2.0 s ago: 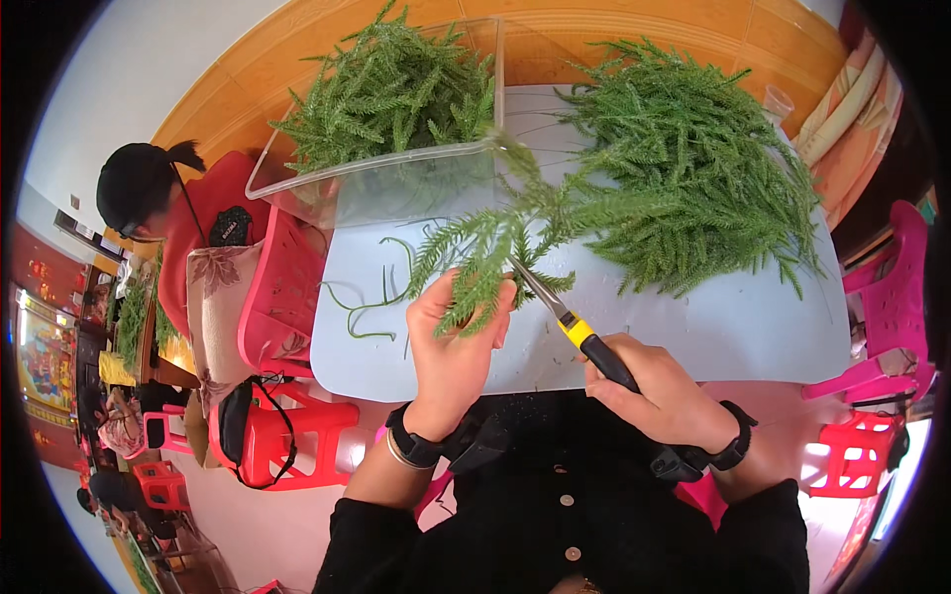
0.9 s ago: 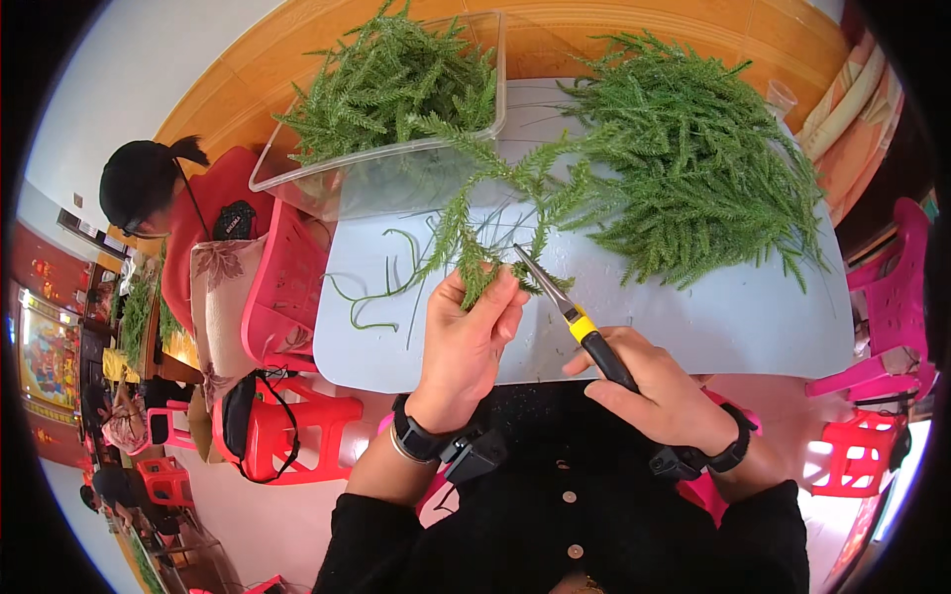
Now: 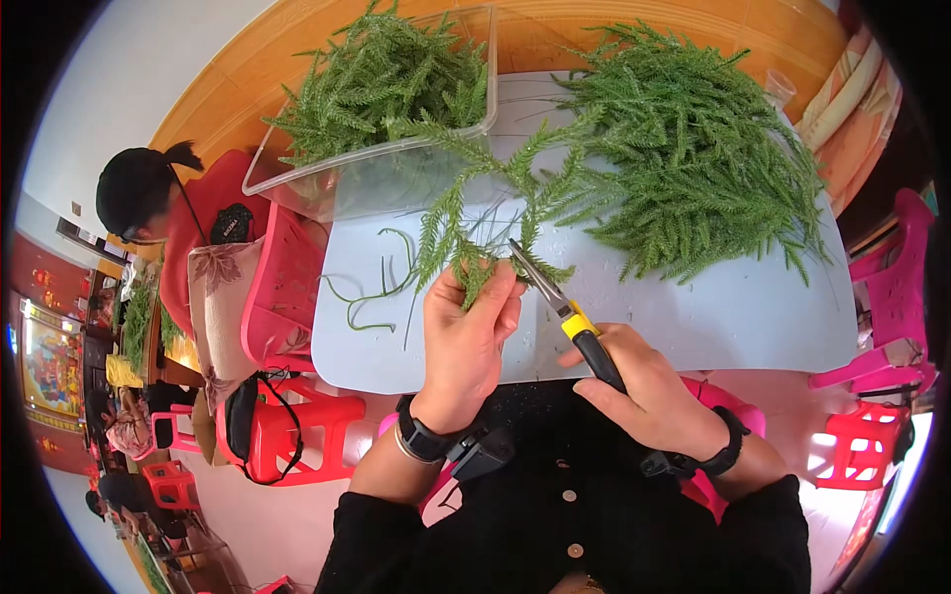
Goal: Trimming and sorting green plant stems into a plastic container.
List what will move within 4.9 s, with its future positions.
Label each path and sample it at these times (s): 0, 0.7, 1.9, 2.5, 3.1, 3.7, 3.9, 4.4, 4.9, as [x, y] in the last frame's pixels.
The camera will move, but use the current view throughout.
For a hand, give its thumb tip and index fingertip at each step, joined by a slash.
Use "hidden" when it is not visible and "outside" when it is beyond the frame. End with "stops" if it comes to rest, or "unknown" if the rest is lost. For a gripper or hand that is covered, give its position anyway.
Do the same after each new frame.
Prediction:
yellow and black needle-nose pliers: [574, 322] [584, 317] [587, 323] [601, 313] [598, 344] stops
green plant sprig: [492, 212] [496, 208] [498, 216] [498, 213] [501, 231] [511, 239] [505, 239] [500, 238] [508, 245]
left hand: [505, 270]/[501, 274] [490, 257]/[492, 268] [495, 275]/[503, 276] [501, 302]/[473, 260] [503, 305]/[517, 288] [495, 310]/[510, 294] [497, 311]/[511, 295] [498, 308]/[503, 298] [488, 307]/[501, 296]
right hand: [589, 385]/[579, 355] [608, 373]/[601, 350] [618, 388]/[604, 386] [630, 371]/[623, 394] [631, 401]/[620, 423] [633, 416]/[613, 413] [637, 413]/[613, 410] [636, 409]/[618, 420] [631, 409]/[614, 408]

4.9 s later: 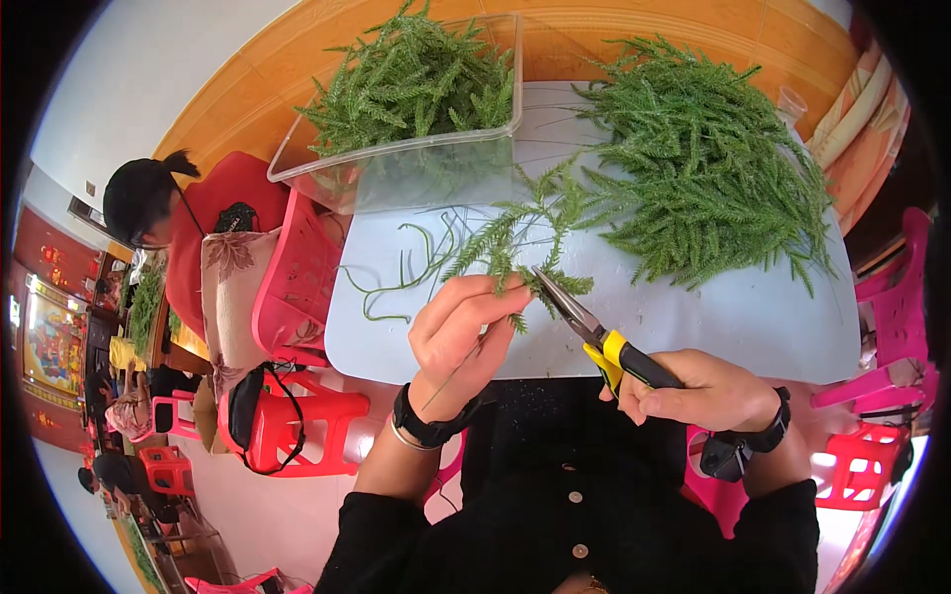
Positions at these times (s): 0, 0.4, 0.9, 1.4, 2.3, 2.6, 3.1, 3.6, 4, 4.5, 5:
yellow and black needle-nose pliers: [606, 346] [606, 345] [597, 338] [598, 351] [600, 350] [602, 349] [597, 335] [594, 344] [593, 337] [589, 330] [636, 313]
green plant sprig: [528, 242] [543, 252] [549, 264] [549, 268] [543, 267] [542, 264] [539, 261] [534, 260] [534, 263] [529, 257] [496, 271]
right hand: [639, 405]/[622, 405] [634, 408]/[615, 398] [623, 398]/[622, 386] [629, 413]/[606, 422] [624, 404]/[618, 409] [623, 397]/[631, 407] [613, 378]/[624, 374] [622, 389]/[613, 411] [604, 392]/[609, 386] [605, 381]/[606, 390] [640, 389]/[644, 354]

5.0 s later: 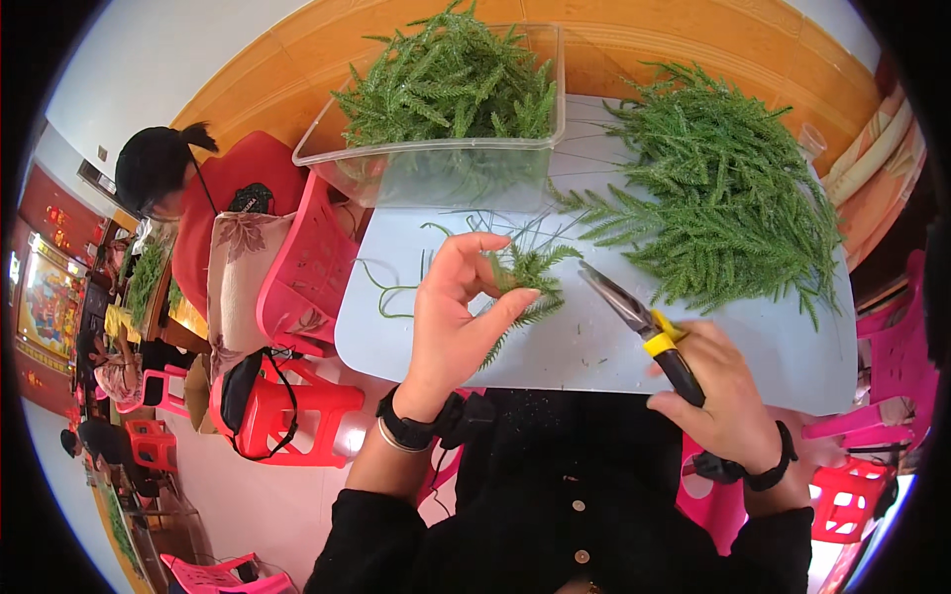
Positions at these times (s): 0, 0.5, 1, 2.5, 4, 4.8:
yellow and black needle-nose pliers: [655, 334] [615, 307] [634, 313] [598, 321] [571, 333] [567, 322]
green plant sprig: [525, 282] [521, 285] [513, 342] [533, 305] [528, 314] [520, 307]
left hand: [526, 298]/[501, 247] [531, 295]/[489, 226] [511, 307]/[542, 283] [526, 308]/[514, 305] [525, 316]/[513, 316] [519, 314]/[508, 307]
right hand: [653, 408]/[659, 374] [644, 368]/[659, 329] [636, 372]/[659, 333] [609, 370]/[588, 364] [573, 396]/[579, 390] [574, 383]/[582, 382]

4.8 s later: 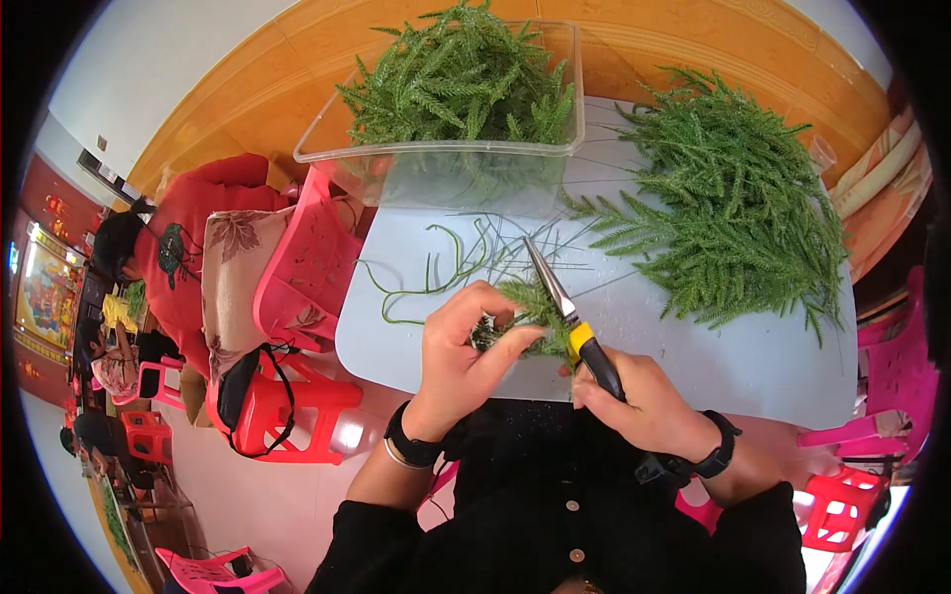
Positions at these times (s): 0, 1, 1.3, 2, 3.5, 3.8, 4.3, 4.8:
yellow and black needle-nose pliers: [578, 333] [596, 341] [591, 344] [583, 346] [606, 283] [612, 273] [608, 248] [609, 241]
green plant sprig: [532, 318] [552, 327] [550, 327] [544, 330] [505, 345] [532, 344] [557, 365] [558, 371]
left hand: [532, 325]/[520, 318] [540, 330]/[534, 332] [535, 327]/[531, 331] [531, 329]/[524, 334] [475, 335]/[480, 337] [505, 339]/[513, 340] [543, 343]/[539, 347] [555, 329]/[552, 340]
right hand: [583, 396]/[590, 395] [608, 407]/[593, 400] [613, 412]/[597, 402] [599, 413]/[587, 397] [610, 359]/[604, 355] [590, 359]/[590, 337] [585, 368]/[586, 330] [592, 348]/[628, 325]

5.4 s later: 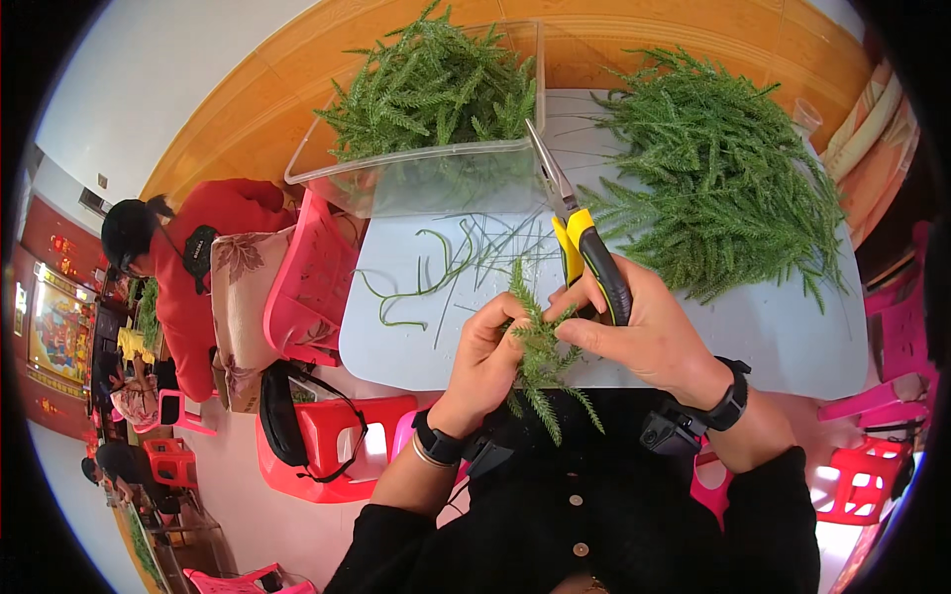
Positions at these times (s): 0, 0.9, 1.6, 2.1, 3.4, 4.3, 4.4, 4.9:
yellow and black needle-nose pliers: [575, 224] [615, 255] [606, 230] [601, 229] [612, 322] [634, 266] [624, 276] [621, 280]
green plant sprig: [539, 352] [539, 342] [544, 340] [546, 350] [530, 343] [559, 333] stops
left hand: [528, 321]/[529, 330] [518, 327]/[518, 327] [524, 331]/[520, 334] [527, 323]/[529, 333] [503, 325]/[506, 330] [531, 337]/[540, 329] [537, 342]/[545, 331] [538, 344]/[543, 327]
right hand: [568, 334]/[606, 307] [589, 342]/[605, 330] [574, 330]/[581, 316] [570, 332]/[609, 313] [612, 381]/[616, 346] [619, 330]/[627, 292] [605, 334]/[620, 303] [593, 340]/[614, 309]

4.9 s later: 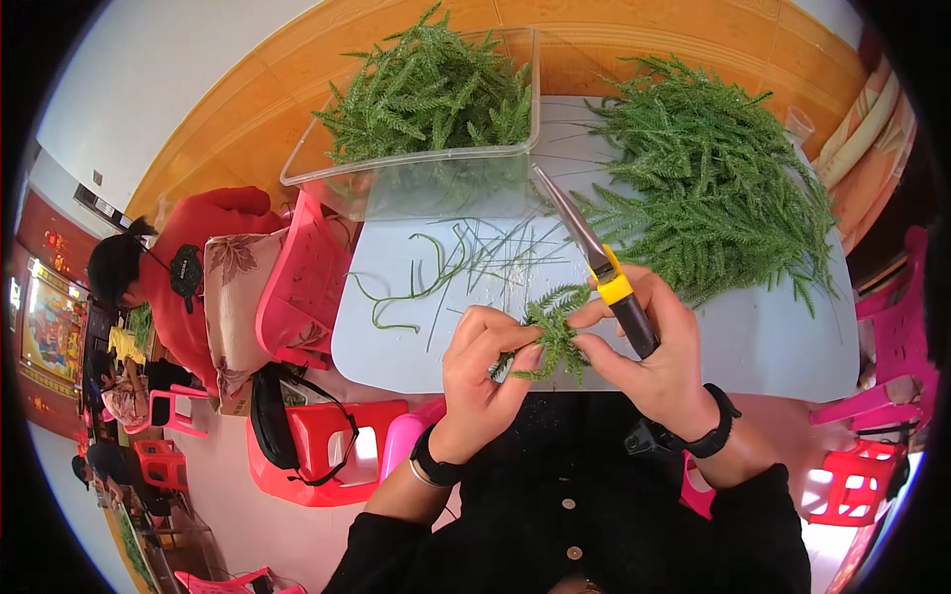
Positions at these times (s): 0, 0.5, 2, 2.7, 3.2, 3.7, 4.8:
yellow and black needle-nose pliers: [612, 285] [616, 287] [619, 212] [598, 242] [649, 217] [828, 275] [894, 328]
green plant sprig: [553, 336] [553, 340] [592, 305] [576, 332] [550, 334] [359, 250] [344, 21]
left hand: [529, 348]/[535, 331] [544, 343]/[547, 345] [506, 323]/[522, 273] [556, 378]/[548, 264] [505, 344]/[549, 275] [295, 248]/[360, 192] [363, 8]/[324, 18]
right hand: [584, 344]/[605, 313] [578, 334]/[599, 294] [594, 286]/[607, 249] [603, 296]/[618, 265] [640, 304]/[651, 250] [822, 321]/[825, 287] [884, 353]/[886, 335]

